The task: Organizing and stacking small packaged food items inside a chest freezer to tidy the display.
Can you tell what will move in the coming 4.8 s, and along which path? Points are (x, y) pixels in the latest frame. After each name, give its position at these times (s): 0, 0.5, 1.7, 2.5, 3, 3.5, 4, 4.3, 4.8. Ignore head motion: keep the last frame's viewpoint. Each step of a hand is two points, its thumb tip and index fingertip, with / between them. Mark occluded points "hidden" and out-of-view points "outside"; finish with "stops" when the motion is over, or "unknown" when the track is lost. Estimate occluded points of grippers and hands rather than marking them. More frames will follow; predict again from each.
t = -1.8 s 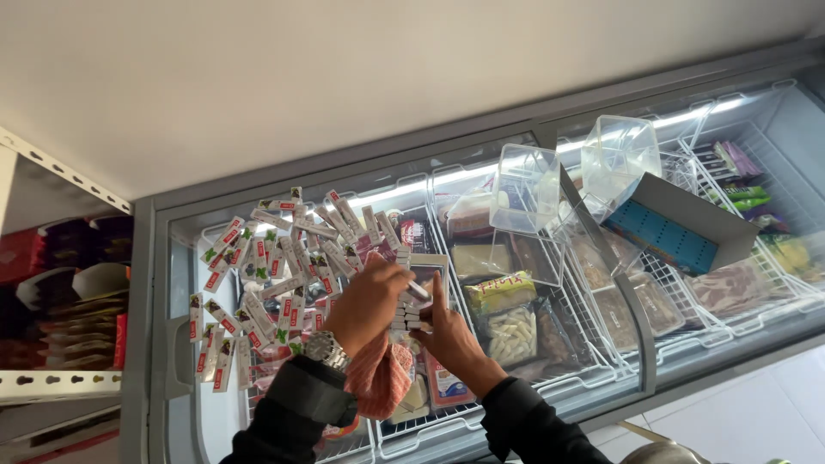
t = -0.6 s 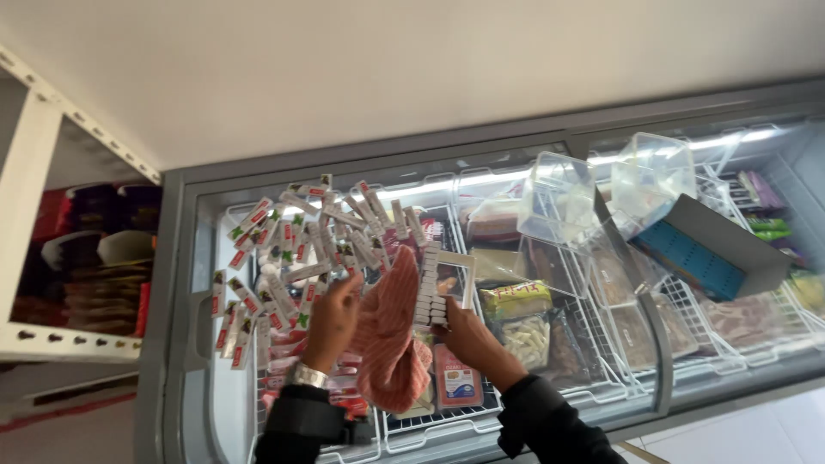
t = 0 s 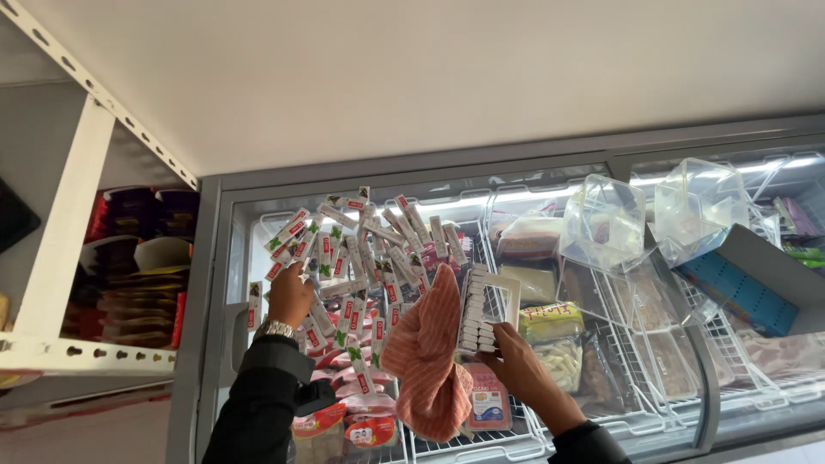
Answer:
small white pack with red logo: (278, 267) (311, 261) (502, 310) hidden hidden hidden hidden hidden hidden
left hand: (310, 279)/(302, 265) (307, 278)/(296, 274) (496, 334)/(500, 323) (502, 370)/(471, 316) (505, 380)/(479, 325) (467, 329)/(443, 305) (469, 331)/(455, 302) (471, 330)/(454, 302) (477, 333)/(454, 302)
right hand: (480, 354)/(485, 326) (480, 351)/(485, 318) (495, 360)/(496, 316) (487, 365)/(478, 316) (483, 368)/(485, 328) (475, 368)/(479, 313) (476, 368)/(470, 304) (474, 368)/(467, 310) (470, 366)/(476, 311)

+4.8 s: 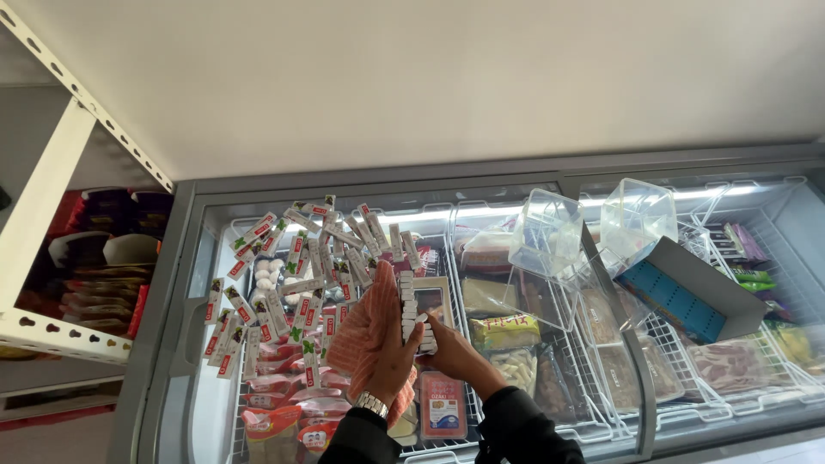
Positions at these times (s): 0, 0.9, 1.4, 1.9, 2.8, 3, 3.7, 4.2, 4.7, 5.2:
left hand: (420, 325)/(403, 298) (248, 308)/(248, 299) (241, 345)/(214, 333) (260, 335)/(253, 321) (332, 289)/(322, 276) (332, 292)/(321, 280) (324, 266)/(310, 254) (324, 277)/(313, 266) (371, 269)/(346, 261) (358, 288)/(354, 269)
right hand: (416, 361)/(426, 308) (424, 356)/(437, 318) (426, 354)/(431, 320) (424, 353)/(433, 325) (424, 355)/(427, 320) (422, 354)/(423, 313) (421, 358)/(423, 317) (421, 356)/(423, 318) (419, 355)/(418, 315) (420, 361)/(422, 321)

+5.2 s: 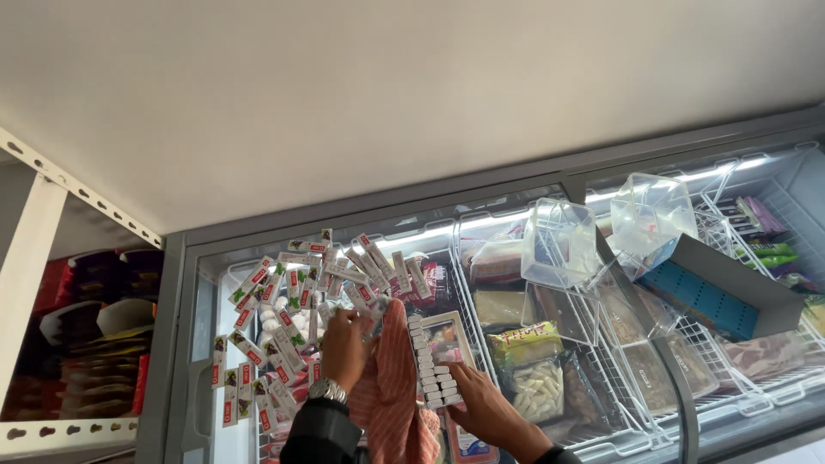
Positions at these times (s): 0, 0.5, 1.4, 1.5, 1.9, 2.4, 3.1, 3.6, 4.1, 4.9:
clear plastic box of small packs: (442, 358) (449, 362) (450, 365) (449, 364) (457, 365) (459, 356) (453, 363) (446, 362) stops
small white pack with red logo: hidden hidden (370, 312) (380, 321) (451, 343) (472, 356) hidden hidden hidden hidden
left hand: (370, 333)/(363, 312) (366, 309)/(348, 306) (376, 317)/(366, 314) (383, 321)/(371, 315) (452, 337)/(446, 314) (457, 364)/(468, 343) (431, 358)/(411, 328) (435, 382)/(424, 351) (403, 402)/(401, 396) (407, 289)/(398, 270)
right hand: (448, 410)/(444, 365) (460, 414)/(452, 369) (460, 416)/(458, 372) (461, 417)/(457, 372) (463, 415)/(461, 371) (462, 410)/(461, 354) (457, 413)/(454, 357) (453, 408)/(448, 358) (449, 407)/(446, 361) (446, 419)/(441, 363)

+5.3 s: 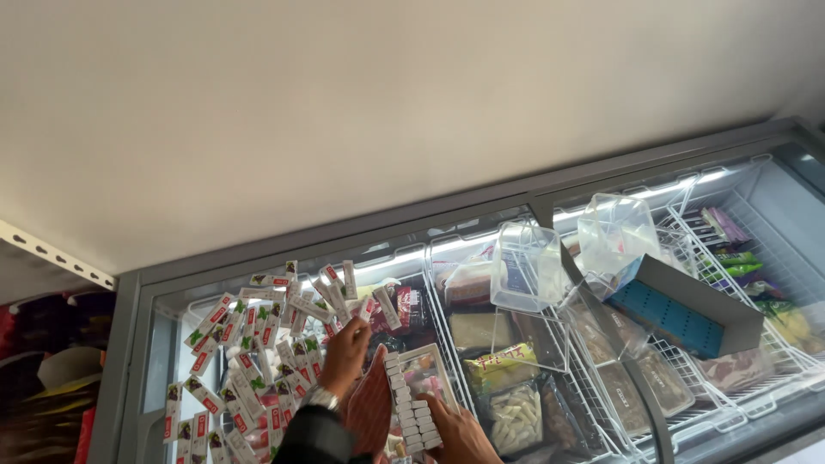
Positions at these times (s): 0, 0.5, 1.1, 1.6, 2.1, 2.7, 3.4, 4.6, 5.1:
clear plastic box of small packs: (421, 397) (431, 397) (437, 403) (429, 397) (435, 388) (436, 386) (440, 388) (433, 378) (433, 395)
small white pack with red logo: (365, 311) (383, 351) hidden hidden hidden hidden hidden hidden hidden
small white pack with red logo: (387, 308) (387, 308) (387, 308) (390, 299) (382, 321) (378, 316) (434, 366) hidden hidden
left hand: (367, 331)/(368, 334) (359, 377)/(365, 358) (315, 371)/(299, 360) (402, 328)/(392, 316) (343, 312)/(337, 314) (388, 328)/(375, 310) (427, 373)/(433, 352) (415, 422)/(407, 375) (411, 440)/(401, 387)
right hand: (428, 453)/(421, 396) (436, 451)/(428, 393) (446, 459)/(445, 398) (448, 430)/(435, 400) (446, 442)/(435, 388) (446, 440)/(439, 386) (444, 437)/(440, 385) (437, 436)/(433, 367) (444, 443)/(437, 376)

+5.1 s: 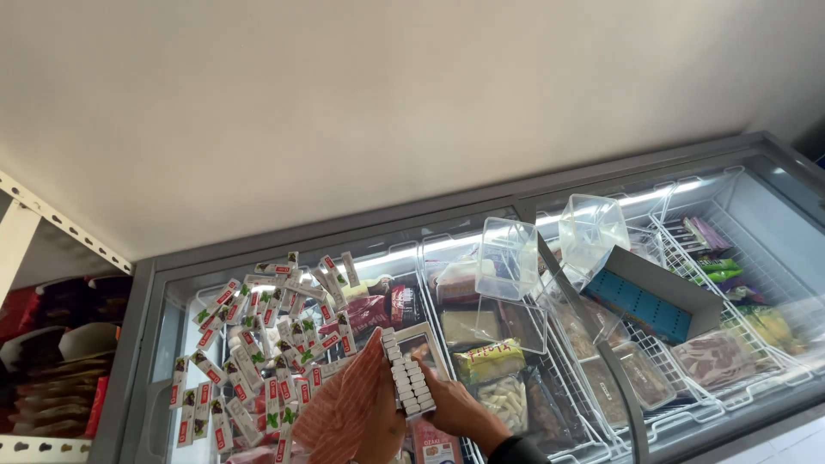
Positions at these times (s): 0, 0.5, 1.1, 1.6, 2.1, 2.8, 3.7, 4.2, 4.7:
clear plastic box of small packs: (415, 370) (417, 365) (421, 363) (428, 361) (416, 359) (409, 350) (410, 349) hidden hidden
small white pack with red logo: (349, 268) (349, 268) (349, 268) (349, 268) (349, 268) (349, 268) (349, 268) (364, 255) (360, 276)
left hand: (394, 411)/(386, 361) (406, 416)/(393, 369) (347, 365)/(348, 345) (349, 312)/(349, 286) (352, 305)/(344, 279) (358, 291)/(353, 278) (313, 288)/(311, 289) (356, 265)/(356, 258) (327, 270)/(331, 261)
right hand: (424, 414)/(419, 353) (420, 416)/(421, 350) (426, 413)/(430, 355) (424, 413)/(435, 354) (417, 411)/(424, 352) (410, 400)/(418, 339) (411, 400)/(421, 342) unknown

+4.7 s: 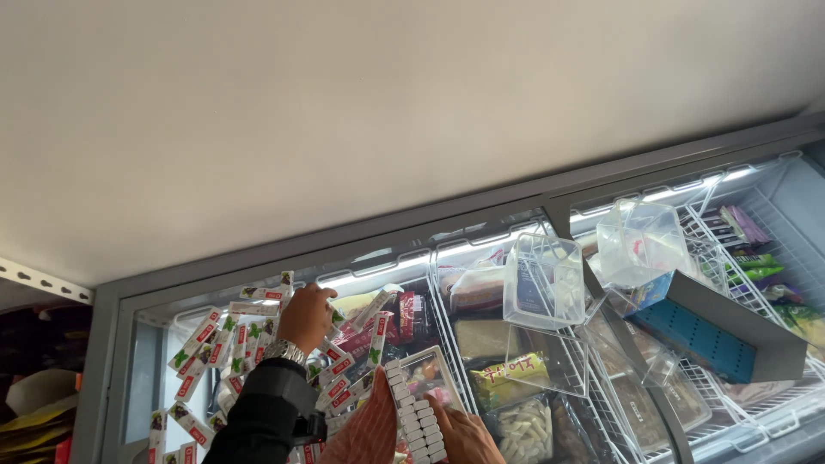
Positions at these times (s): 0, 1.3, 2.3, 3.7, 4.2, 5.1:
small white pack with red logo: (369, 311) (391, 391) (456, 404) hidden hidden hidden
left hand: (330, 307)/(334, 294) (380, 414)/(368, 408) (451, 389)/(431, 355) (424, 430)/(411, 398) (429, 430)/(412, 397) (416, 431)/(406, 398)

